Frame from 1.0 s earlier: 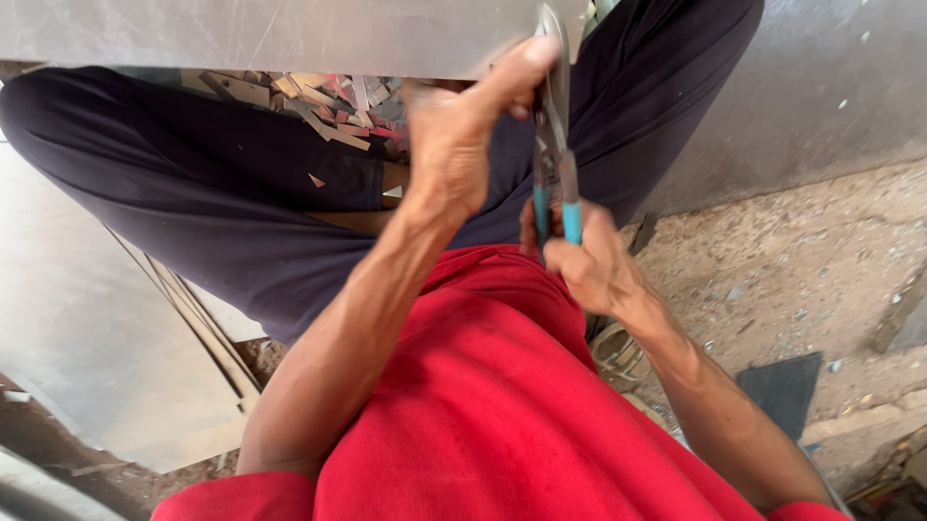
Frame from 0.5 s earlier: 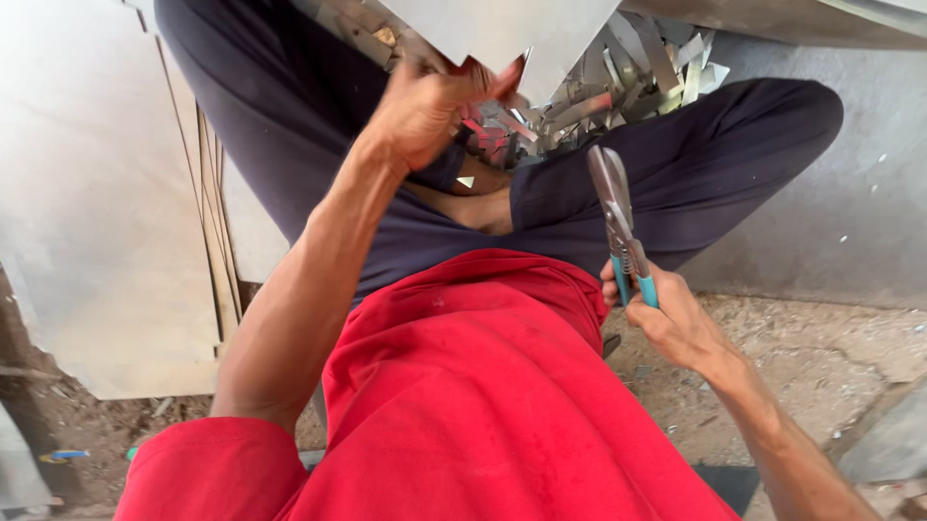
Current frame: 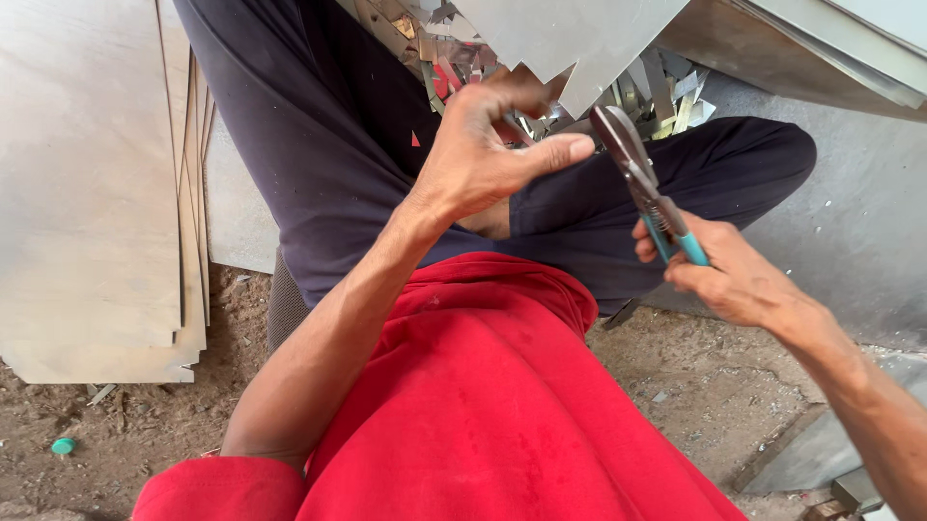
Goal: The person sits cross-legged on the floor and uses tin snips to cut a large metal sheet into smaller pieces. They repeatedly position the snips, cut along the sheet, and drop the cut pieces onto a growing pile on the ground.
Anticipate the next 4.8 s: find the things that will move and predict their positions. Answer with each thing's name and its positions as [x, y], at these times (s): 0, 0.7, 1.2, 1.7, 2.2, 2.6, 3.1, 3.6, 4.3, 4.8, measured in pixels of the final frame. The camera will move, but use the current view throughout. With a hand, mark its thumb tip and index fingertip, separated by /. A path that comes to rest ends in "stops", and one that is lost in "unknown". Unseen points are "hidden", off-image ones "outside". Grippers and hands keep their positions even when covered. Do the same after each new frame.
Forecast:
tin snips with teal handles: [645, 188] [630, 167] [590, 153] [452, 169] [507, 250] [573, 324] [606, 340] [720, 238] [611, 190] [557, 114]
notched metal sheet with a dark smudge: [572, 36] [568, 36] outside outside [13, 150] stops
plain grey metal sheet: [891, 17] [891, 17] [891, 17] [891, 17] [891, 17] [891, 17] [891, 17] [891, 17] outside outside
left hand: [581, 158]/[563, 111] [561, 107]/[494, 74] outside [29, 74]/[80, 62] [473, 192]/[500, 219] [547, 297]/[537, 312] [565, 296]/[549, 312] [809, 226]/[738, 267] outside [410, 43]/[388, 28]
right hand: [676, 276]/[642, 234] [664, 233]/[677, 242] [600, 259]/[580, 251] [484, 260]/[464, 258] [545, 366]/[558, 382] [647, 319]/[641, 315] [631, 321]/[631, 297] [568, 318]/[563, 249] [600, 265]/[587, 259] [629, 197]/[583, 168]

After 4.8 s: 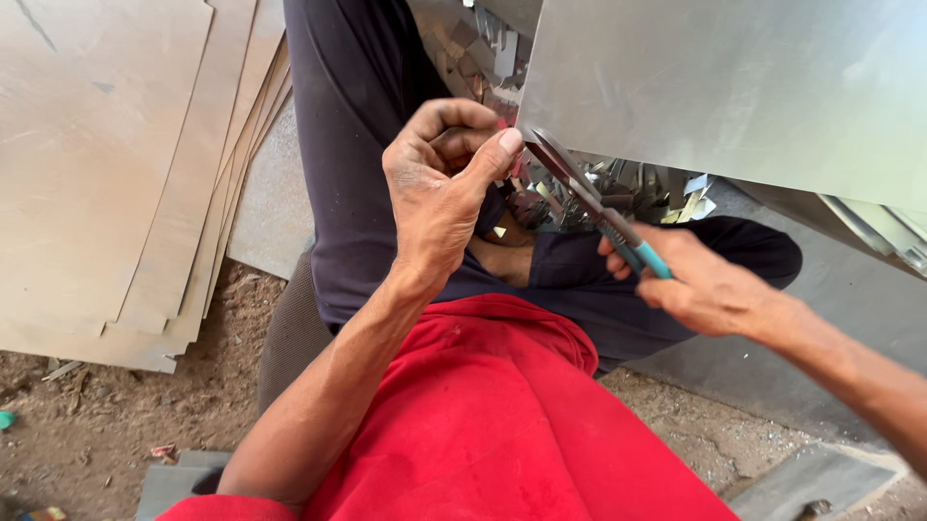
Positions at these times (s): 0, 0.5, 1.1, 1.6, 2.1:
tin snips with teal handles: [597, 207] [603, 189] [604, 315] [597, 254] [602, 268]
plain grey metal sheet: [724, 84] [731, 77] [682, 150] [704, 181] hidden
left hand: [512, 137]/[492, 118] [517, 129]/[473, 117] [704, 187]/[685, 191] [593, 158]/[599, 151] unknown
right hand: [649, 291]/[610, 256] [665, 245]/[657, 244] [598, 374]/[584, 364] [599, 336]/[582, 313] [607, 345]/[598, 336]

